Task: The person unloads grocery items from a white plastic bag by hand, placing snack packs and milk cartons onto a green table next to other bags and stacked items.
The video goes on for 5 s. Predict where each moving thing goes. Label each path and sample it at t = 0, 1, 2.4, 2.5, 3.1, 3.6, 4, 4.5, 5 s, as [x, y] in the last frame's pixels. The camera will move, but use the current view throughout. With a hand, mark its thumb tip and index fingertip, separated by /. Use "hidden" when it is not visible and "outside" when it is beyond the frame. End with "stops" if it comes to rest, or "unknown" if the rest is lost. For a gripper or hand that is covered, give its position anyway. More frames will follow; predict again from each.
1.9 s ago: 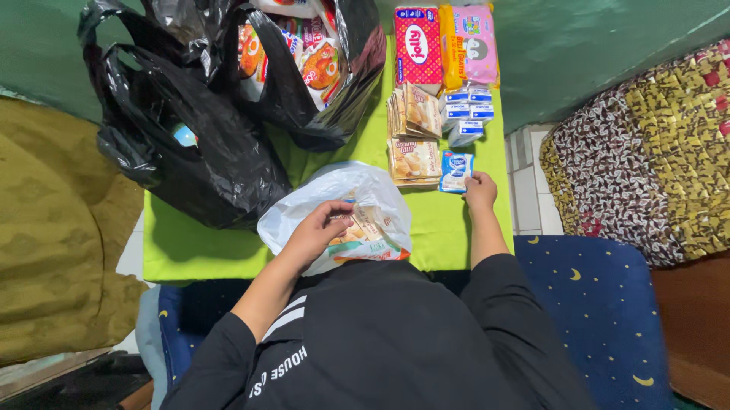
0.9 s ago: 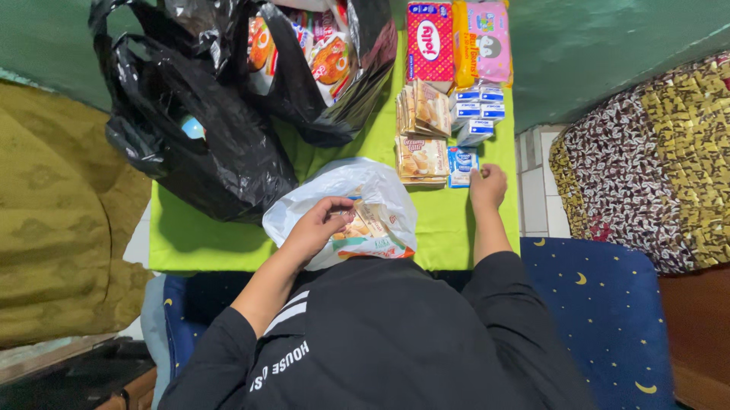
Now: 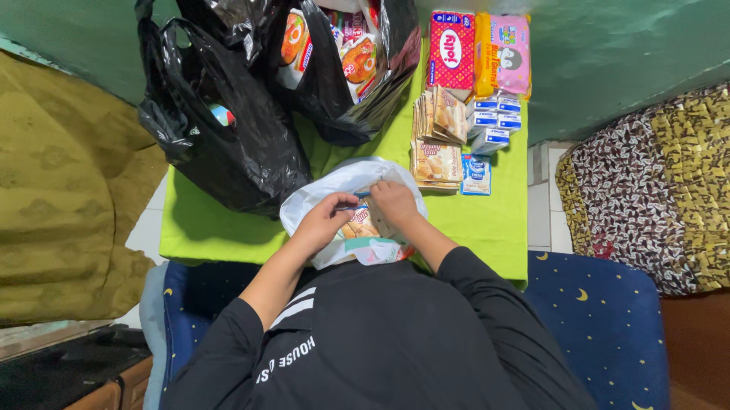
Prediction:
blue and white milk sachet: [363, 196] [422, 185] [476, 173] [476, 173] [476, 173] [476, 173] [476, 173] [476, 173] hidden
blue and white milk sachet: hidden hidden hidden hidden hidden [356, 212] [372, 210] [487, 178] [470, 173]
left hand: [352, 214]/[356, 202] [365, 213]/[369, 196] [358, 210]/[361, 198] [354, 208]/[358, 195] [347, 211]/[353, 197] [348, 205]/[360, 211] [366, 221]/[370, 200] stops
right hand: [379, 198]/[378, 193] [438, 196]/[438, 183] [492, 173]/[502, 169] [484, 167]/[491, 162] [367, 219]/[358, 201] [372, 235]/[358, 214] [384, 213]/[383, 196] [495, 179]/[497, 170] [485, 172]/[490, 163]

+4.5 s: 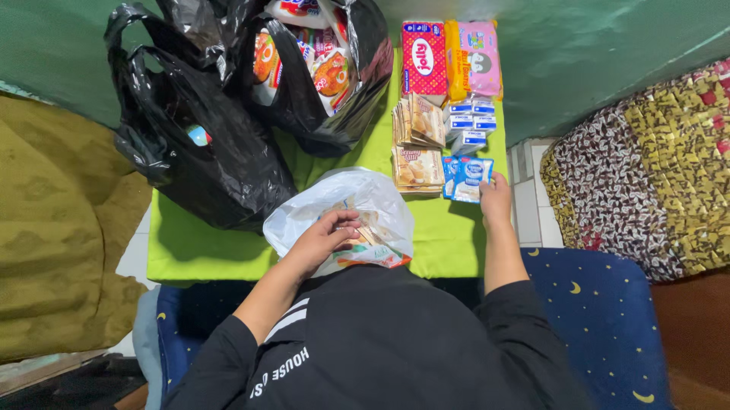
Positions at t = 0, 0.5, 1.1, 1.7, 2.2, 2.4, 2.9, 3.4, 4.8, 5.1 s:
blue and white milk sachet: [472, 180] [455, 176] [456, 178] [456, 178] [456, 178] [456, 178] [456, 178] hidden hidden hidden
blue and white milk sachet: hidden hidden hidden hidden [339, 226] [349, 223] [420, 189] [461, 175] [455, 181] [455, 181]
left hand: [351, 231]/[356, 217] [349, 230]/[355, 215] [330, 215]/[335, 201] [334, 227]/[338, 215] [333, 232]/[333, 216] [338, 228]/[320, 204] [346, 227]/[345, 207] [345, 227]/[348, 212] [334, 226]/[337, 210] [337, 227]/[338, 212]
right hand: [480, 181]/[482, 172] [470, 174]/[475, 165] [369, 216]/[363, 213] [341, 211]/[348, 202] [352, 224]/[346, 224] [369, 227]/[358, 222] [436, 192]/[436, 178] [468, 176]/[472, 165] [352, 240]/[337, 230] [350, 239]/[346, 225]

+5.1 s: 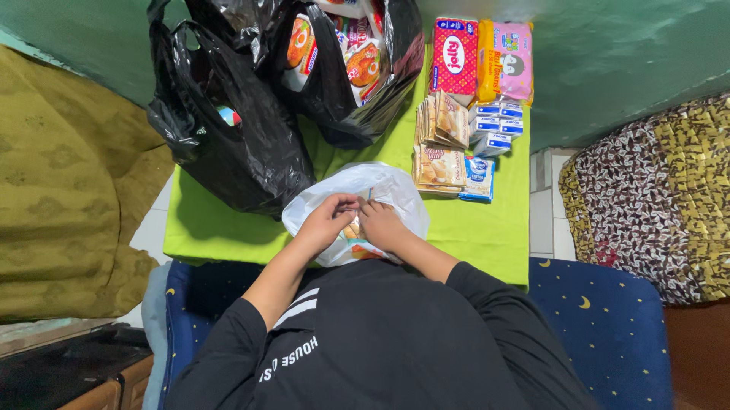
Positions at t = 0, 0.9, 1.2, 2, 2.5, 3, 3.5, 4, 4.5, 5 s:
blue and white milk sachet: hidden [359, 211] [377, 211] [484, 176] stops
blue and white milk sachet: hidden hidden hidden [353, 200] [353, 200] [353, 200] [351, 200] [349, 196] [364, 203] [409, 207]
left hand: [354, 215]/[356, 200] [355, 220]/[326, 181] [366, 213]/[362, 175] [352, 224]/[350, 189] [350, 226]/[346, 185] [349, 227]/[346, 185] [344, 241]/[349, 193] [348, 233]/[347, 194] [341, 186]/[348, 200] [385, 217]/[387, 184]
right hand: [364, 228]/[361, 214] [393, 245]/[372, 233] [389, 220]/[384, 201] [491, 177]/[496, 169] [486, 171]/[498, 167] [417, 189]/[411, 184] [358, 235]/[343, 220] [364, 226]/[354, 204] [392, 232]/[381, 208] [414, 219]/[414, 195]

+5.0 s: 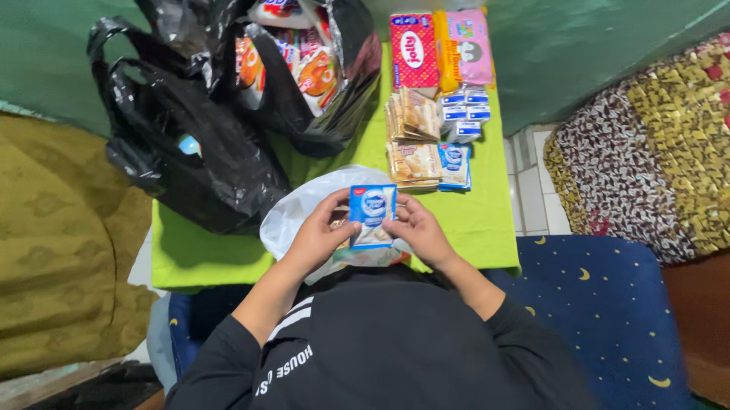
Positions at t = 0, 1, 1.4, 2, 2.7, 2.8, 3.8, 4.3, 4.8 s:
blue and white milk sachet: [372, 216] [452, 162] [451, 161] [436, 165] stops
beige Creamy Latte sachet: hidden hidden hidden [343, 219] [353, 220] [351, 217] [420, 163] [413, 162] [412, 166]
left hand: [358, 228]/[356, 194] [348, 225]/[352, 209] [344, 224]/[348, 208] [342, 240]/[343, 220] [338, 228]/[340, 211] [336, 226]/[339, 210] [350, 231]/[350, 205] [345, 232]/[346, 207] [335, 230]/[338, 209]
right hand: [389, 224]/[386, 201] [458, 165]/[469, 151] [465, 160]/[477, 149] [355, 229]/[341, 221] [356, 196]/[351, 187] [362, 189]/[356, 173] [445, 166]/[444, 162] [438, 161]/[442, 158] [383, 203]/[376, 199]

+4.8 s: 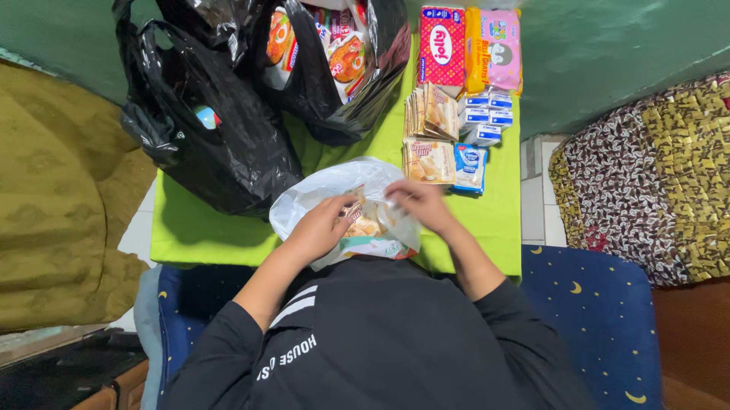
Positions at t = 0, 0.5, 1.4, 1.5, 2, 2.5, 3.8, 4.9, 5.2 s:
beige Creamy Latte sachet: [360, 219] [351, 221] [352, 181] [350, 176] [440, 161] stops
beige Creamy Latte sachet: hidden hidden [360, 223] [360, 223] [360, 223] [360, 223] [360, 223] [363, 210] [377, 208]
white plastic bag: [346, 210] [348, 213] [346, 225] [346, 225] [348, 211] [347, 210] [346, 213] stops
left hand: [350, 220]/[354, 198] [343, 228]/[348, 207] [340, 198]/[345, 188] [338, 194]/[343, 185] [346, 202]/[349, 186] [344, 203]/[348, 188] [347, 209]/[348, 194] [348, 219]/[340, 191] [355, 211]/[351, 190]
right hand: [397, 197]/[391, 192] [367, 224]/[350, 202] [391, 185]/[411, 151] [390, 192]/[392, 173] [459, 178]/[466, 167] [450, 178]/[463, 167] [440, 180]/[438, 170] [379, 209]/[379, 194] [388, 202]/[390, 185]

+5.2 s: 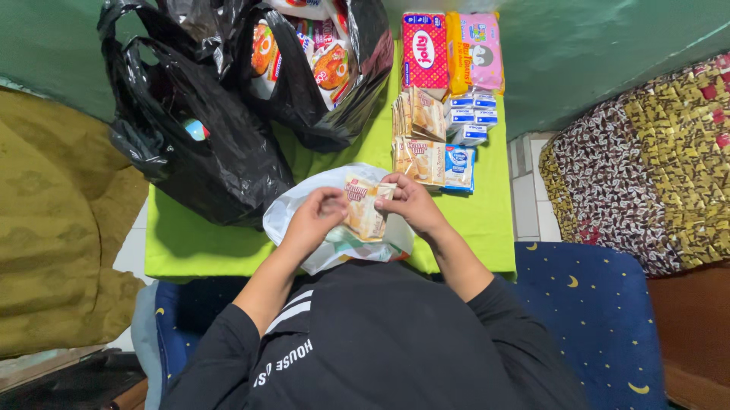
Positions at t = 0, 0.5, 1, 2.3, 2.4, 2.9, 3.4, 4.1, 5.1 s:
beige Creamy Latte sachet: [367, 208] [358, 185] [427, 158] [427, 161] [430, 162] [434, 159] [434, 160] [422, 126] [423, 161]
left hand: [346, 214]/[342, 193] [341, 200]/[341, 184] [343, 204]/[344, 189] [344, 205]/[346, 192] [344, 206]/[346, 193] [345, 207]/[346, 193] [345, 207]/[347, 194] [339, 208]/[341, 194] [340, 218]/[342, 202]
right hand: [379, 202]/[380, 186] [386, 209]/[377, 188] [439, 177]/[438, 176] [444, 178]/[431, 189] [442, 179]/[429, 191] [435, 177]/[425, 184] [433, 177]/[429, 183] [430, 135]/[426, 141] [362, 222]/[363, 198]

